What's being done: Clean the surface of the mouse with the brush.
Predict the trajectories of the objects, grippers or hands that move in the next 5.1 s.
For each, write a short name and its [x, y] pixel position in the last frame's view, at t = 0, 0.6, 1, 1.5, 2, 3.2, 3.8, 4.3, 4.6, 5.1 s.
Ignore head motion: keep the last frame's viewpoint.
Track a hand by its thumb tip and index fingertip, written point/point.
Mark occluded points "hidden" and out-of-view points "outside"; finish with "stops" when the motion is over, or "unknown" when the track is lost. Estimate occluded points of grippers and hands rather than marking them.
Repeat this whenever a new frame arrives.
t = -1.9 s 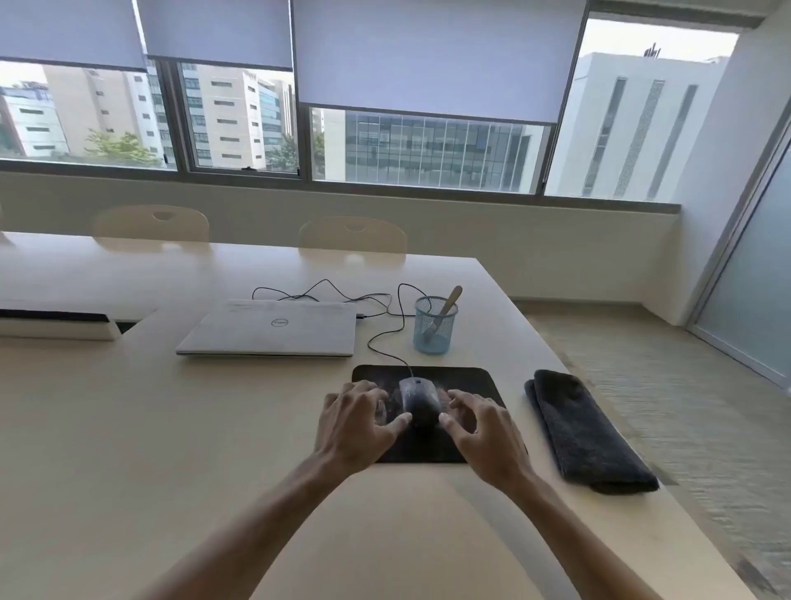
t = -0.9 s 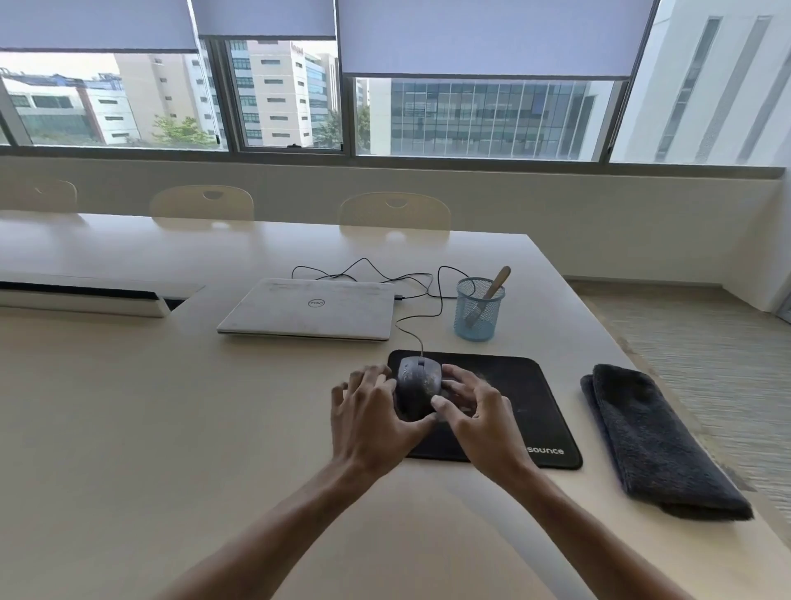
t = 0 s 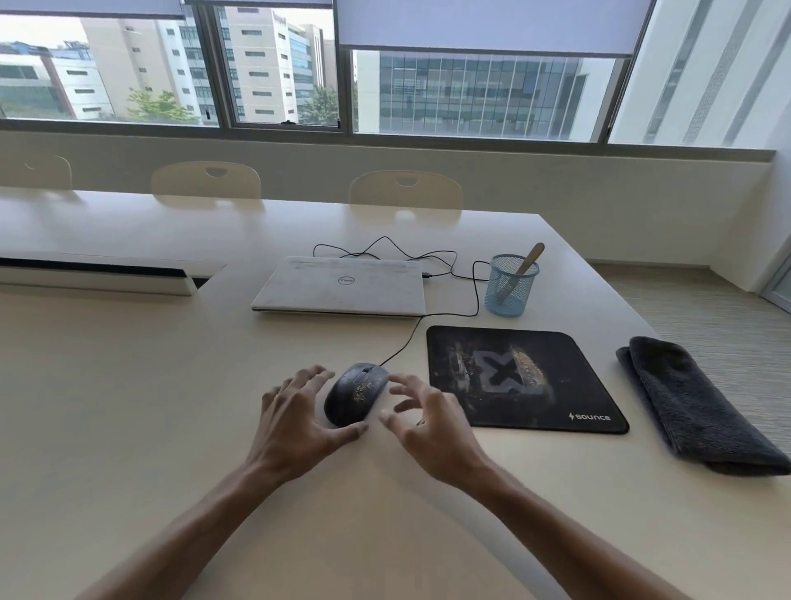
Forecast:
small wooden-handled brush: [519, 272] [519, 272] [519, 272] [528, 259] [508, 284] [394, 346] [405, 347] [408, 330] [413, 332] [414, 337]
left hand: [370, 427]/[338, 375] [475, 421]/[461, 396] [478, 419]/[468, 395] [478, 417]/[468, 395] [471, 360]/[450, 319] [371, 417]/[335, 385] [370, 419]/[336, 392] stops
right hand: [388, 407]/[395, 364] [521, 317]/[523, 296] [536, 255]/[551, 240] [541, 234]/[536, 242] [527, 260]/[522, 261] [398, 335]/[391, 355] [407, 335]/[402, 358] [405, 324]/[400, 347] [407, 327]/[403, 348] [409, 332]/[406, 356]

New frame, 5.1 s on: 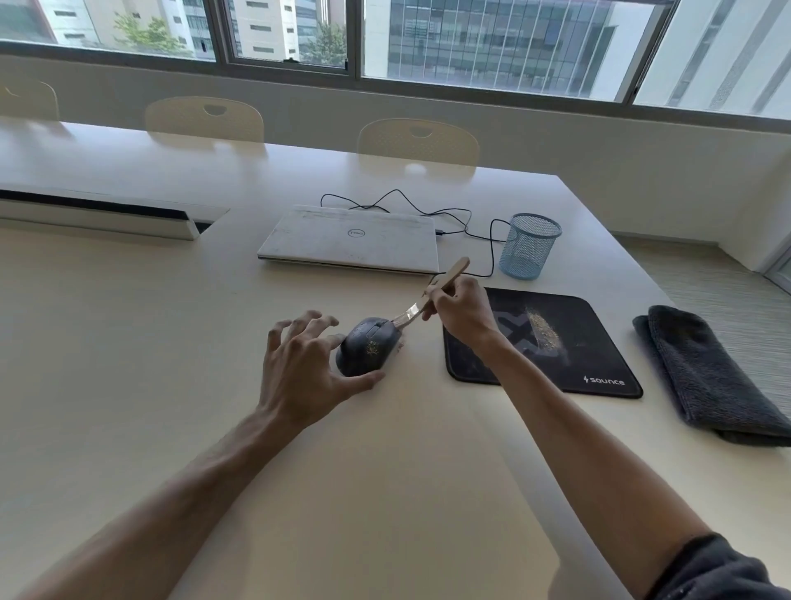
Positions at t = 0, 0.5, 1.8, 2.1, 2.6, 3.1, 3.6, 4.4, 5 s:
small wooden-handled brush: [430, 293] [417, 299] [413, 326] [392, 316] [402, 314] [423, 297] [412, 282] [423, 285] [421, 289]
right hand: [425, 288]/[420, 312] [421, 295]/[414, 318] [411, 322]/[405, 326] [392, 313]/[386, 317] [401, 308]/[397, 313] [416, 292]/[418, 308] [409, 278]/[407, 291] [417, 283]/[414, 303] [415, 285]/[415, 302]

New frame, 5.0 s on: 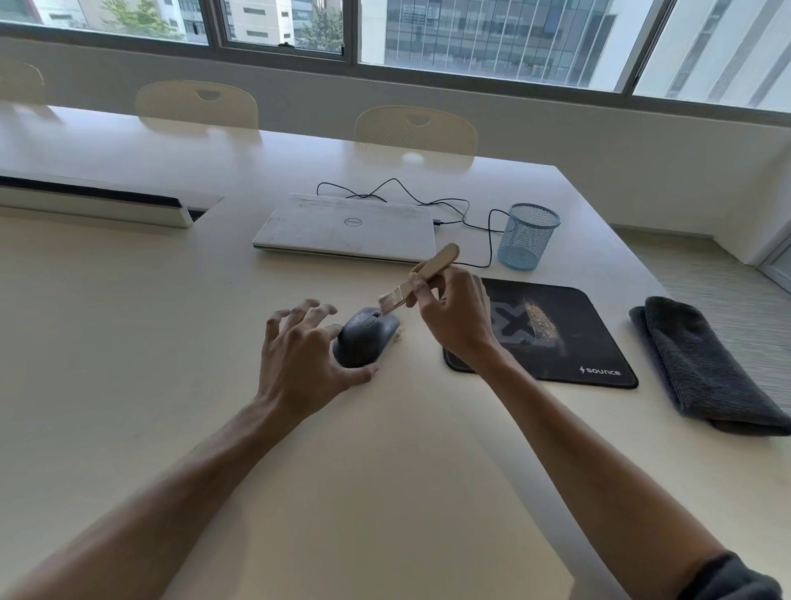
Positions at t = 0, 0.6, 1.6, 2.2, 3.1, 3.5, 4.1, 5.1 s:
small wooden-handled brush: [419, 278] [402, 286] [387, 295] [365, 321] [415, 300] [429, 295] [428, 282] [416, 290]
right hand: [413, 275]/[412, 291] [397, 279]/[394, 295] [378, 290]/[374, 298] [355, 324]/[352, 334] [408, 297]/[407, 304] [419, 289]/[418, 298] [423, 277]/[417, 295] [415, 281]/[411, 300]

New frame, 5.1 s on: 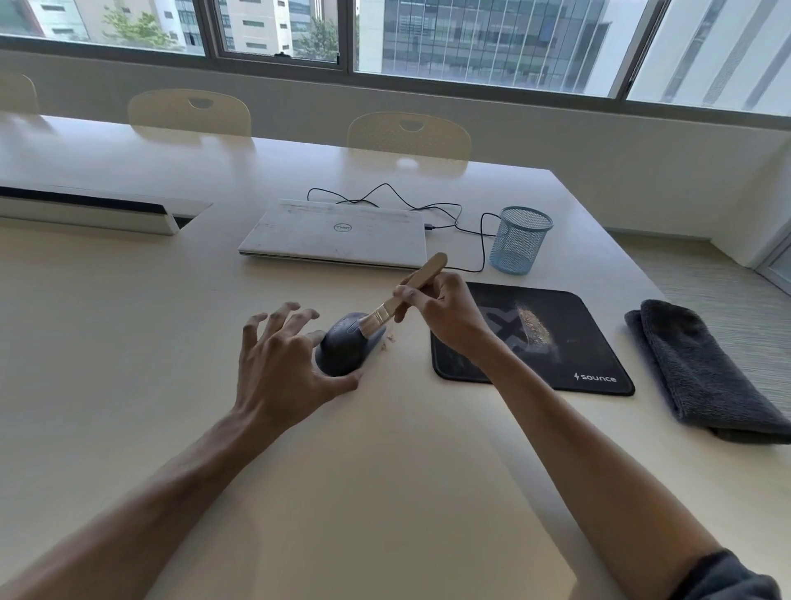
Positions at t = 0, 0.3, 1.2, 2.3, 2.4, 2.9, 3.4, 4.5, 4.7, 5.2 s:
small wooden-handled brush: [403, 296] [404, 290] [418, 297] [413, 294] [415, 295] [401, 286] [408, 284] [411, 302] [388, 299] [370, 320]
right hand: [402, 287]/[398, 306] [399, 284]/[395, 297] [407, 293]/[403, 307] [411, 288]/[405, 306] [415, 289]/[409, 307] [395, 283]/[393, 295] [398, 279]/[395, 293] [406, 298]/[403, 308] [385, 293]/[382, 301] [370, 316]/[369, 325]

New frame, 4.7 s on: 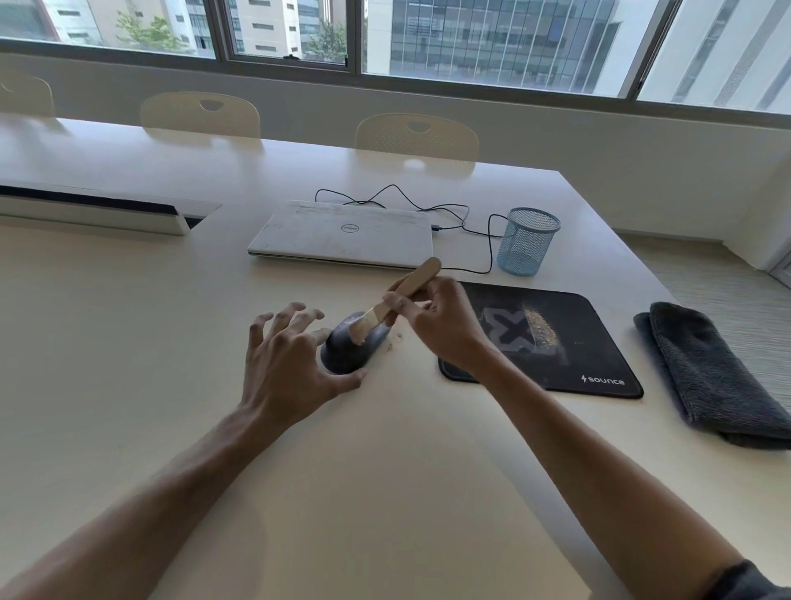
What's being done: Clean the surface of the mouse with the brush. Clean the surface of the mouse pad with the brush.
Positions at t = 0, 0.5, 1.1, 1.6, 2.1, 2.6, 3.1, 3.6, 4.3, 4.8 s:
small wooden-handled brush: [394, 299] [377, 321] [432, 299] [563, 293] [588, 309] [572, 282] [560, 280] [544, 270] [587, 283] [590, 276]
left hand: [364, 375]/[331, 342] [363, 375]/[329, 347] [366, 376]/[324, 339] [492, 379]/[460, 339] [524, 372]/[478, 324] [528, 382]/[473, 317] [531, 383]/[510, 339] [526, 380]/[524, 361] stops
right hand: [392, 294]/[389, 302] [376, 316]/[375, 325] [428, 295]/[426, 305] [562, 285]/[557, 291] [586, 295]/[595, 312] [568, 281]/[577, 293] [554, 278]/[565, 290] [541, 263]/[544, 275] [578, 274]/[586, 280] [589, 270]/[599, 277]

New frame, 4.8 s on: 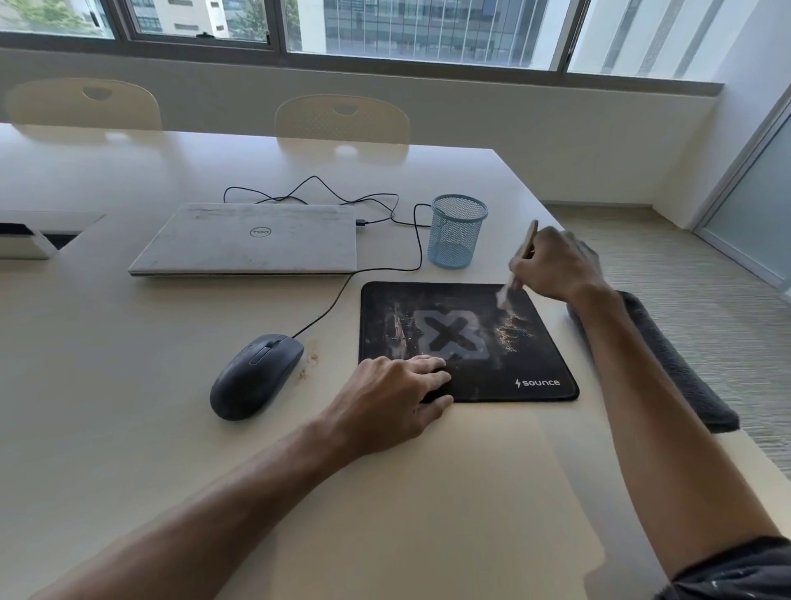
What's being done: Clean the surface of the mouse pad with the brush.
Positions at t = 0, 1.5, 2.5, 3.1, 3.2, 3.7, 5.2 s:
small wooden-handled brush: [518, 267] [490, 274] [463, 278] [467, 286] [472, 304] [465, 304] [510, 285]
left hand: [452, 396]/[453, 371] [452, 395]/[454, 369] [453, 396]/[454, 370] [452, 396]/[454, 369] [452, 396]/[453, 369] [453, 395]/[456, 368] [507, 403]/[486, 361]
right hand: [516, 261]/[527, 267] [478, 281]/[497, 292] [457, 283]/[469, 296] [458, 298]/[471, 313] [464, 311]/[474, 324] [457, 313]/[463, 328] [502, 282]/[516, 295]

